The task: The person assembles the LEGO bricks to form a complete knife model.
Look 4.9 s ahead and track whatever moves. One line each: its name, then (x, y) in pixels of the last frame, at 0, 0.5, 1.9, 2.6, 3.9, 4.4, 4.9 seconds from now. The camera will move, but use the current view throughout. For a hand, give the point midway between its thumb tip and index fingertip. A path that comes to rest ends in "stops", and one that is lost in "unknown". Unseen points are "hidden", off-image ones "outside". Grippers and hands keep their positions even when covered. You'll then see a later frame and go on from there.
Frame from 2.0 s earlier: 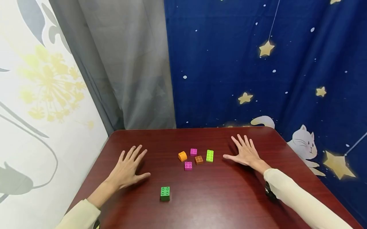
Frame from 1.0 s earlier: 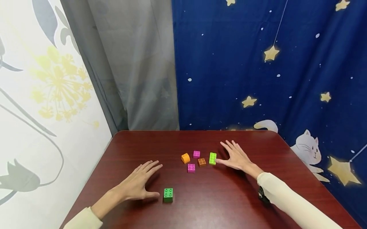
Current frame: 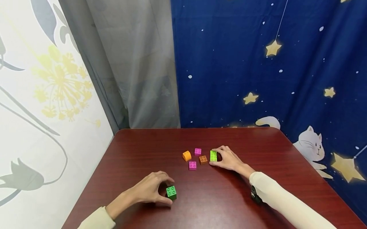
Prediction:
dark green square brick: (171, 192) (172, 190) (176, 181) (176, 182) stops
long lime green brick: (213, 156) (216, 156) (206, 159) (184, 173) (176, 178) stops
left hand: (170, 194) (169, 191) (174, 183) stops
right hand: (208, 157) (210, 157) (201, 161) (178, 175) (170, 180) (170, 180) (179, 172)

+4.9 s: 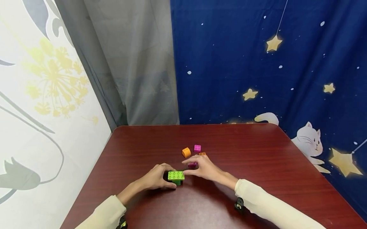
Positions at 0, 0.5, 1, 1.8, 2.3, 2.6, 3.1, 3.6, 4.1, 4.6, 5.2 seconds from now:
magenta square brick: (192, 164) (192, 164) (192, 162) (191, 163) (190, 162) (189, 162) (185, 166) (179, 171) stops
right hand: (179, 169) (192, 162) (187, 163) (185, 166) (184, 163) (183, 163) (179, 168) (172, 173) stops

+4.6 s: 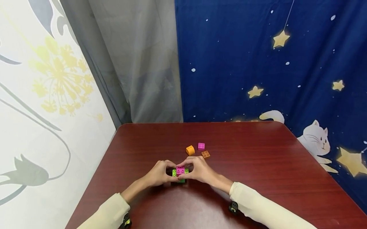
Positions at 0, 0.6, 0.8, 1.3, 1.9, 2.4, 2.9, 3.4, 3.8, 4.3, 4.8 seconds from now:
brown square brick: (206, 154) (206, 154) (206, 154) (206, 154) (206, 154) (206, 156) (205, 157) (203, 157) (199, 158) (193, 161) (185, 167)
right hand: (174, 173) (175, 173) (177, 170) (190, 159) (199, 155) (201, 157) (200, 158) (196, 158) (192, 159) (186, 163) (178, 168)

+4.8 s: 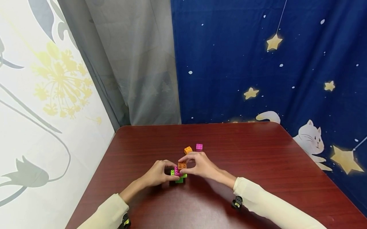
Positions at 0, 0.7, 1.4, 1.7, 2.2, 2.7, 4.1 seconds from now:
right hand: (176, 168) (172, 170) (172, 171) (173, 170) (181, 164) (191, 154) (194, 150)

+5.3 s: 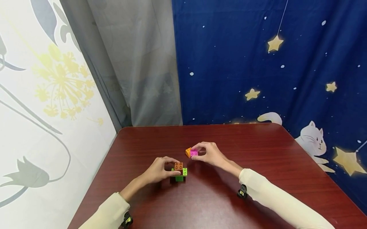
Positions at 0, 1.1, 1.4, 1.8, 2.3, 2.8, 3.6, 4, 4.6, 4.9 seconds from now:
magenta square brick: (194, 153) (182, 161) (180, 163) stops
right hand: (188, 155) (176, 163) (174, 164) (173, 165) (173, 166) (176, 166) (189, 153) (186, 153) stops

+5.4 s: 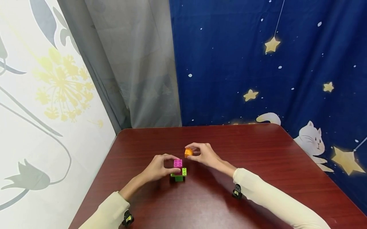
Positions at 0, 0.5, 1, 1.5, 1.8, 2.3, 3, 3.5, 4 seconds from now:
dark green square brick: (179, 179) (179, 179) (179, 179) (179, 179) (179, 179) (179, 179) (179, 180) (184, 180) (196, 177)
long lime green brick: (178, 172) (179, 172) (178, 173) (179, 173) (179, 173) (178, 174) (179, 174) (183, 173) (196, 170)
magenta square brick: (178, 163) (178, 163) (177, 165) (177, 166) (178, 166) (177, 167) (178, 167) (182, 167) (195, 160)
orange curved brick: (189, 152) (184, 153) (180, 158) (177, 160) (178, 160) (178, 161) (178, 163) (183, 162) (195, 152)
left hand: (177, 167) (176, 166) (176, 167) (176, 167) (176, 167) (176, 167) (177, 170) (179, 172) (190, 167)
right hand: (183, 154) (178, 154) (174, 159) (172, 160) (172, 161) (173, 162) (173, 163) (177, 162) (192, 155)

